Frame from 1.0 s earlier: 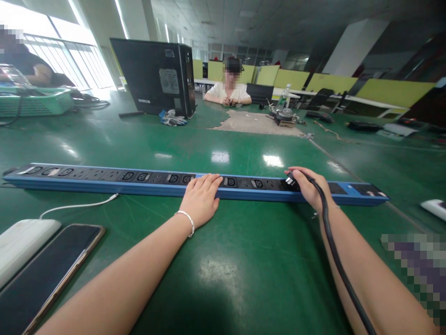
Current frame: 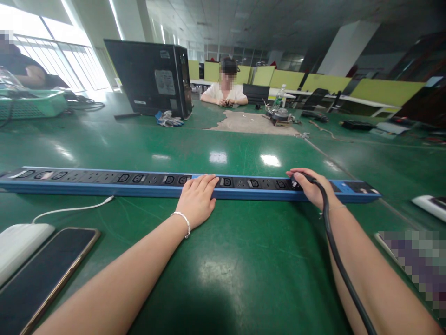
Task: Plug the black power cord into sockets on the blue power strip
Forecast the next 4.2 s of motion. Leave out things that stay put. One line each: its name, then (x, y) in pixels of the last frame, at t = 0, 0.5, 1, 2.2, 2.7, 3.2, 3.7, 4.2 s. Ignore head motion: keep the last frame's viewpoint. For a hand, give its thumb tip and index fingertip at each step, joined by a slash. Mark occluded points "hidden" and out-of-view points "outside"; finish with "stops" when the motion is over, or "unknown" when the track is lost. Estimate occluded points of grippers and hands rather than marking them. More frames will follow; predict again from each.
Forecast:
black power cord with plug: (330, 238) (320, 242) (320, 247) hidden hidden (365, 255) (366, 262) hidden
right hand: (294, 174)/(289, 173) (294, 181)/(290, 174) (294, 183)/(293, 175) unknown

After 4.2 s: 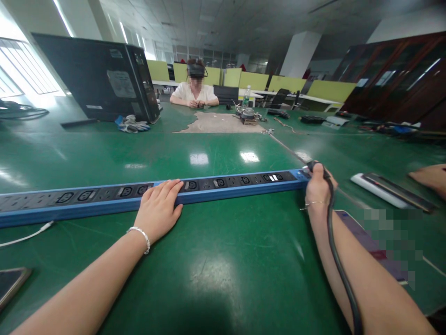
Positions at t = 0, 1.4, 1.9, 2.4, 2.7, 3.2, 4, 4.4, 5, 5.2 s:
black power cord with plug: hidden (327, 240) (335, 237) (342, 240) (331, 239) (324, 238) (321, 240) (318, 240) (315, 243) (320, 241)

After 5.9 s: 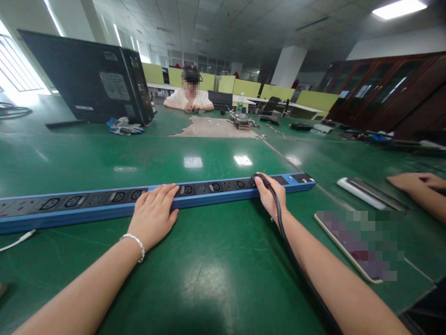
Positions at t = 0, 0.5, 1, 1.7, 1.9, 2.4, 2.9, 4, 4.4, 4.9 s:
black power cord with plug: (284, 238) (282, 242) (285, 243) (279, 243) (278, 245) (276, 254) (252, 258) (224, 254) stops
right hand: (257, 179)/(255, 175) (254, 178)/(253, 174) (254, 175)/(252, 177) (252, 182)/(252, 177) (253, 183)/(254, 176) (258, 179)/(256, 176) (221, 186)/(218, 179) (200, 183)/(203, 178) stops

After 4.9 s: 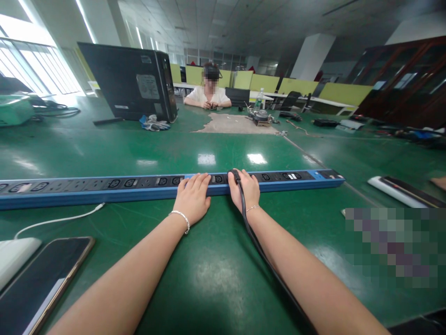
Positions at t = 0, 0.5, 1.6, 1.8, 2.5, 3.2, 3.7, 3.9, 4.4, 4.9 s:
black power cord with plug: (252, 239) (250, 240) (239, 238) (230, 241) (174, 232) (170, 234) (173, 233) (177, 236) (179, 237) (181, 239)
left hand: (208, 196)/(211, 177) (200, 193)/(204, 173) (209, 189)/(208, 170) (222, 198)/(223, 180) (181, 169)/(176, 162) (191, 177)/(188, 168) (192, 180)/(190, 170) (194, 182)/(193, 172) stops
right hand: (230, 175)/(232, 171) (230, 177)/(232, 170) (220, 181)/(220, 174) (214, 191)/(211, 186) (226, 181)/(223, 172) (226, 181)/(222, 174) (227, 182)/(222, 174) (226, 182)/(222, 174) (222, 183)/(218, 176) (218, 186)/(216, 176)

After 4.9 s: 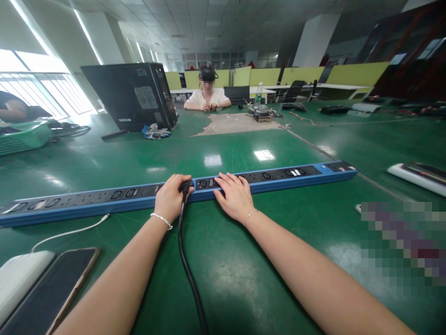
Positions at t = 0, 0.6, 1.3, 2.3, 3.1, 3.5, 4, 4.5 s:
black power cord with plug: (180, 246) (151, 245) (119, 250) (126, 258) (125, 257) (104, 257) (177, 243) (174, 243)
left hand: (192, 188)/(190, 179) (147, 174)/(139, 166) (144, 186)/(144, 178) (146, 193)/(144, 185) (145, 192)/(144, 184) (122, 185)/(112, 176) (189, 181)/(184, 173) (188, 183)/(185, 175)

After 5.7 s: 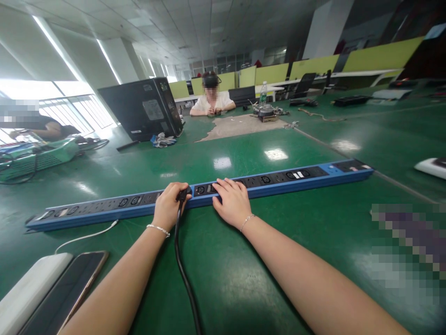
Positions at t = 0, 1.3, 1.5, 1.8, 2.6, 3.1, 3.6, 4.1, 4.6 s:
black power cord with plug: (177, 251) (182, 248) (194, 243) (271, 231) (250, 234) (230, 242) (230, 244) (229, 249) (231, 248)
left hand: (189, 195)/(187, 188) (184, 198)/(184, 187) (193, 199)/(184, 187) (198, 201)/(185, 186) stops
right hand: (214, 197)/(212, 186) (184, 194)/(179, 188) (195, 181)/(194, 171) (230, 169)/(227, 170) (228, 176)/(223, 177) (219, 181)/(218, 179) (224, 186)/(220, 179) stops

